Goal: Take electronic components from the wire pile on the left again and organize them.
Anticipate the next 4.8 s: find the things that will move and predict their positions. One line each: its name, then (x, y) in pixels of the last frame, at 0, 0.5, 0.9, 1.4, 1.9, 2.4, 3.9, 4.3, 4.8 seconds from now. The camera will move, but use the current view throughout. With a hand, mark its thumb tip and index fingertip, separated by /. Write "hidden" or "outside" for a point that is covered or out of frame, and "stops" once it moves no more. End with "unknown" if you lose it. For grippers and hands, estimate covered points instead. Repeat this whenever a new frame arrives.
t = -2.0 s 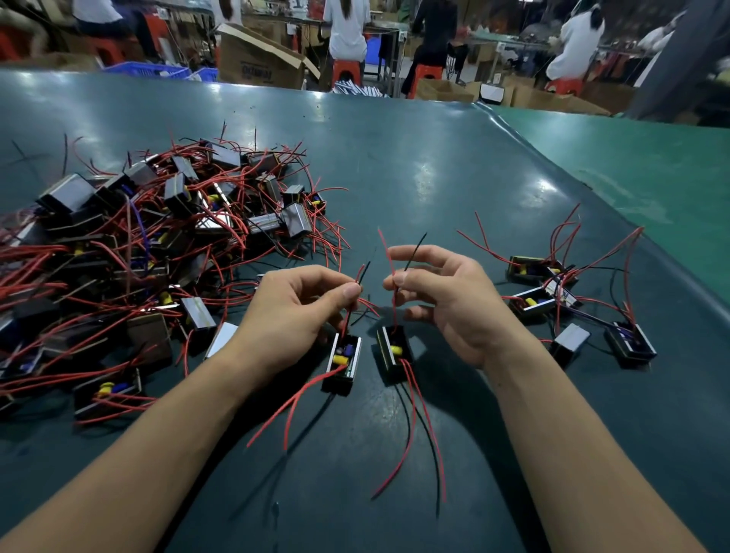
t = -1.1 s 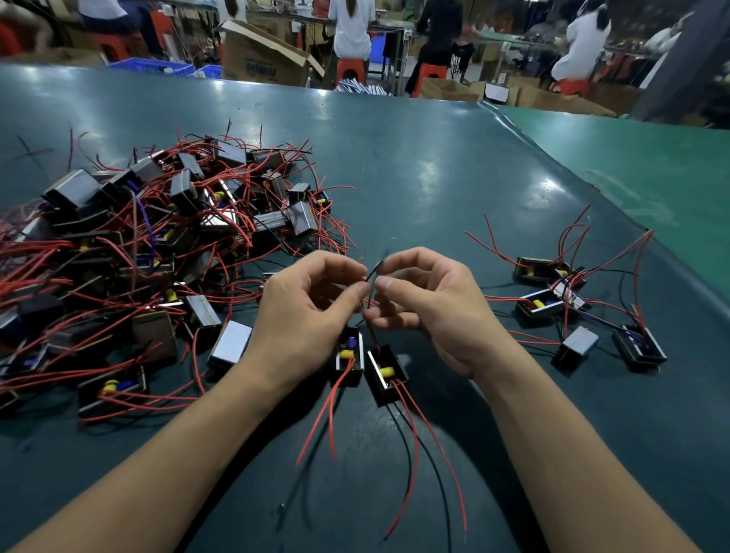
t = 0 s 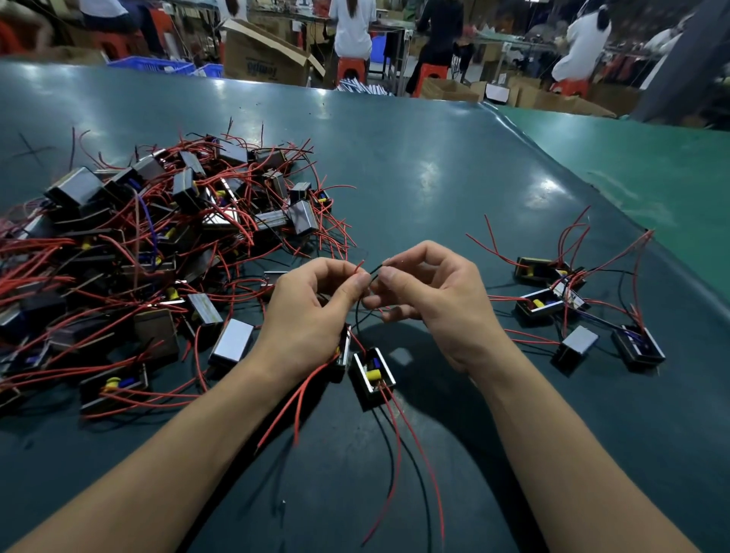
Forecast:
black electronic module with red wires: (340, 353) (335, 356) (332, 359) (325, 365) (316, 369) hidden hidden hidden hidden
black electronic module with red wires: (372, 377) (365, 378) (362, 380) (359, 385) (355, 386) (354, 384) (347, 385) (348, 384) (345, 379)
left hand: (367, 274)/(365, 277) (362, 275)/(360, 279) (365, 274)/(368, 277) (361, 276)/(361, 286) (358, 283)/(359, 292) (363, 281)/(362, 292) (365, 286)/(364, 293) (361, 283)/(363, 294) (355, 278)/(357, 290)
right hand: (381, 276)/(389, 274) (386, 268)/(386, 268) (388, 274)/(389, 277) (382, 273)/(387, 279) (376, 281)/(376, 285) (383, 281)/(387, 284) (384, 276)/(386, 305) (377, 267)/(383, 304) (390, 283)/(382, 259)

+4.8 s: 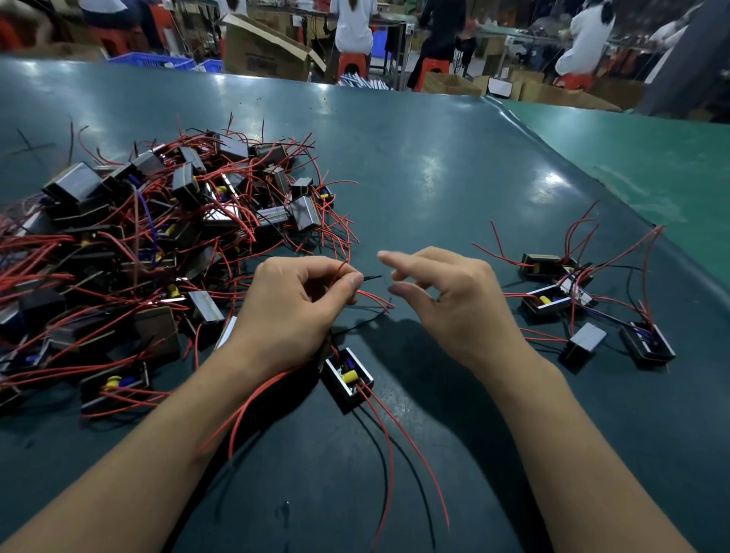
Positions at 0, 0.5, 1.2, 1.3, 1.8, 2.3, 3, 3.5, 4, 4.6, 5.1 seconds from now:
black electronic module with red wires: hidden hidden (330, 332) (336, 331) (343, 349) (341, 342) (332, 348) hidden hidden hidden hidden
black electronic module with red wires: (348, 379) (347, 388) (346, 378) (347, 379) (354, 398) (350, 406) (339, 405) (330, 416) (326, 409) (298, 416) (294, 420)
left hand: (358, 275)/(360, 287) (369, 283)/(371, 293) (355, 285)/(347, 277) (358, 288)/(354, 274) (376, 289)/(381, 288) (372, 282)/(376, 287) (371, 285)/(379, 270) (369, 281)/(379, 291) (368, 275)/(377, 287) (369, 294)/(385, 292) (375, 304)/(376, 317)
right hand: (394, 280)/(385, 256) (388, 272)/(394, 299) (403, 270)/(404, 294) (406, 274)/(399, 287) (394, 265)/(380, 266) (378, 275)/(387, 264) (391, 264)/(398, 275) (382, 271)/(390, 277) (382, 272)/(384, 272) (371, 286)/(371, 289) (380, 300)/(388, 316)

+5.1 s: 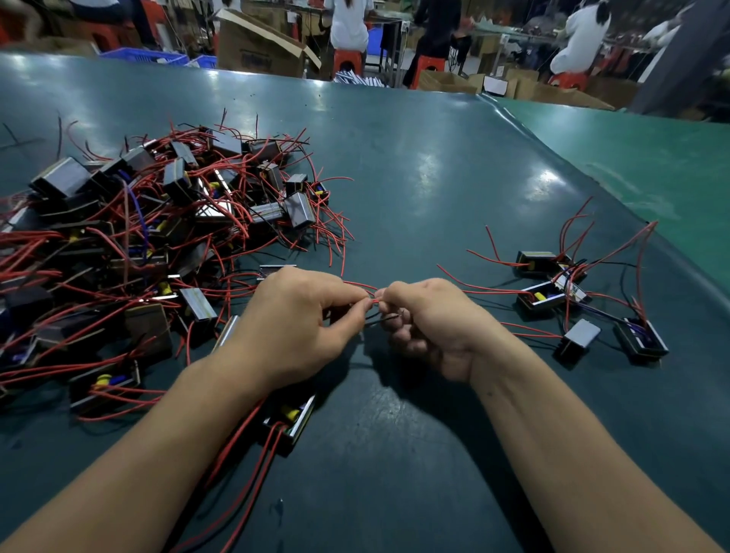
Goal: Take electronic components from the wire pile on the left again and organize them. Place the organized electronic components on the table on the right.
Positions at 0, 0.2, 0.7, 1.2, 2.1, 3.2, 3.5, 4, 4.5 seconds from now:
left hand: (370, 300)/(372, 313) (368, 297)/(369, 309) (358, 288)/(360, 299) (367, 288)/(383, 279) (357, 282)/(363, 284) (374, 305)/(356, 322) (355, 285)/(348, 300) (349, 280)/(343, 300) (361, 288)/(377, 296)
right hand: (376, 296)/(384, 312) (376, 286)/(382, 320) (375, 292)/(369, 284) (374, 291)/(369, 284) (370, 277)/(370, 276) (378, 298)/(386, 319) (357, 276)/(372, 301) (359, 295)/(360, 293) (368, 289)/(364, 292)

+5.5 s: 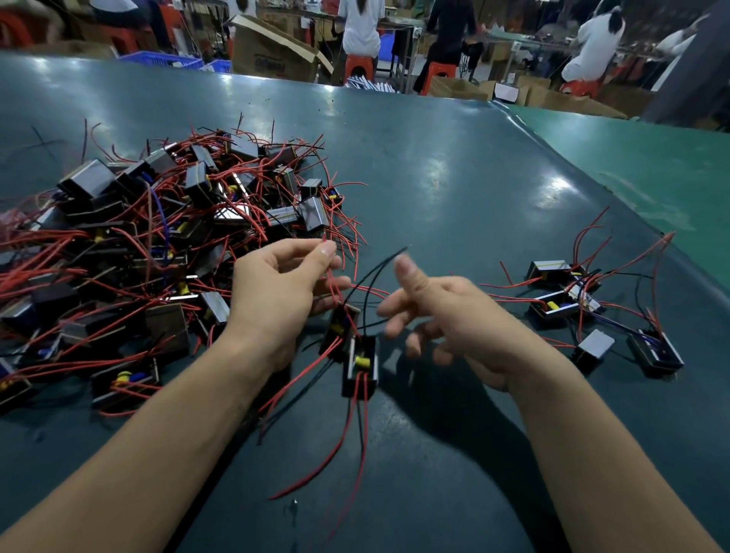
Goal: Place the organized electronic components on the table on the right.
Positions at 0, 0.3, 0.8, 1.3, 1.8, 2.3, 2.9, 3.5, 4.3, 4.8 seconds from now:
black electronic module with red wires: (339, 332) (389, 319) (440, 306) (502, 289) stops
black electronic module with red wires: (362, 366) (411, 350) (464, 338) (515, 327) stops
metal-cased module with red wires: (294, 284) (294, 284) (294, 284) (294, 284) (294, 284) (294, 284) (340, 288) (359, 287) (385, 309) (433, 263)
metal-cased module with red wires: hidden hidden hidden hidden hidden hidden (295, 276) (284, 221) (316, 270) (375, 322)
left hand: (330, 246)/(336, 249) (341, 256)/(348, 273) (321, 255)/(330, 255) (259, 250)/(233, 248) (247, 276)/(233, 247) (266, 236)/(254, 231) (305, 268)/(302, 261) (293, 232)/(295, 201) (377, 283)/(329, 250) (397, 346)/(392, 290)
right hand: (392, 266)/(385, 316) (425, 267)/(427, 288) (358, 314)/(400, 340) (361, 300)/(381, 323) (347, 316)/(368, 341) (358, 307)/(370, 327) (378, 296)/(376, 296) (353, 298)/(365, 266) (385, 285)/(388, 281) (422, 245)/(422, 252)

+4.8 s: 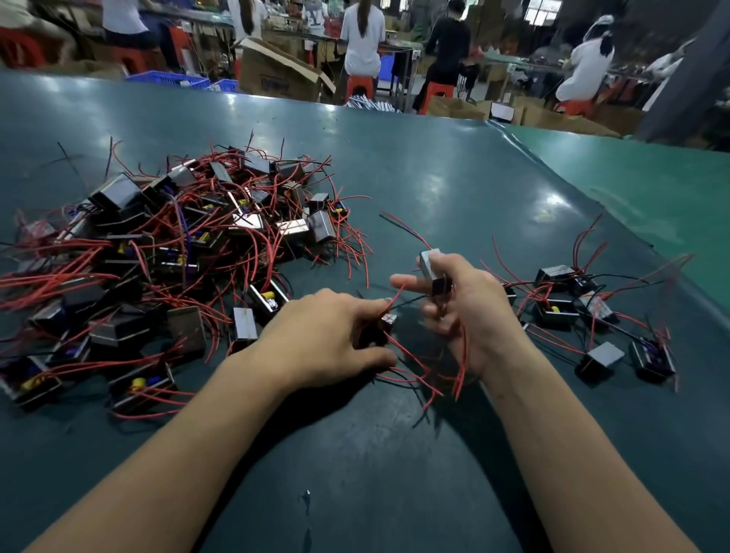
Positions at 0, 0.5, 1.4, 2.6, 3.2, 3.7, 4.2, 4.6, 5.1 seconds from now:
metal-cased module with red wires: (435, 271) (408, 295) (395, 352) (368, 370) (356, 369) (347, 370) (341, 380) (334, 385) (332, 391)
metal-cased module with red wires: (380, 327) (312, 263) hidden hidden hidden hidden hidden hidden hidden
left hand: (400, 350)/(396, 297) (346, 233)/(349, 242) (374, 286)/(376, 288) (384, 305)/(381, 315) (379, 281)/(380, 283) (362, 268)/(357, 268) (376, 286)/(382, 286) (369, 290)/(373, 294) (374, 298)/(370, 308)
right hand: (424, 255)/(423, 262) (390, 288)/(401, 288) (389, 302)/(387, 295) (385, 275)/(386, 286) (378, 289)/(392, 282) (387, 282)/(386, 281) (383, 280)/(373, 274) (403, 266)/(394, 273) (404, 267)/(411, 281)

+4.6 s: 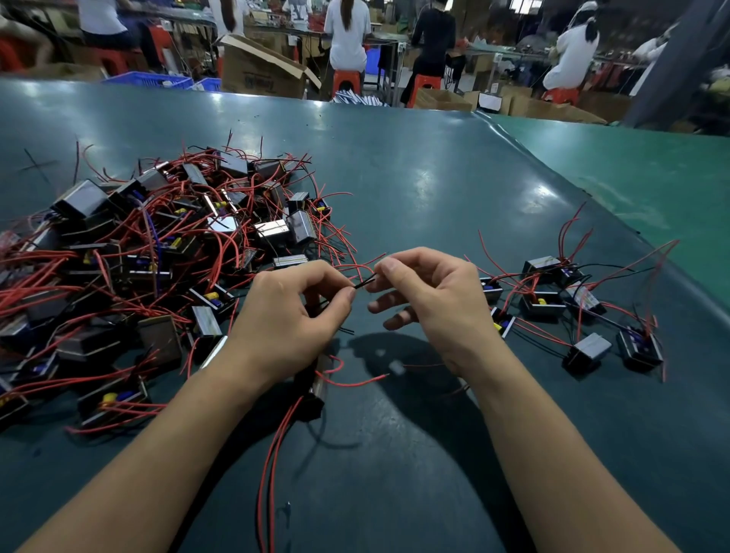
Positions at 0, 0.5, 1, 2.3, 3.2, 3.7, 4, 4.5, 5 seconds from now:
left hand: (350, 291)/(354, 294) (354, 299)/(350, 310) (356, 294)/(354, 304) (352, 292)/(352, 300) (357, 286)/(364, 291) (357, 292)/(365, 299) (356, 296)/(361, 304) (354, 301)/(361, 306) (359, 306)/(363, 312)
right hand: (383, 265)/(374, 272) (384, 266)/(392, 280) (374, 282)/(377, 284) (377, 276)/(379, 281) (377, 276)/(377, 282) (375, 276)/(375, 281) (371, 273)/(374, 279) (371, 281)/(374, 297) (371, 298)/(383, 315)

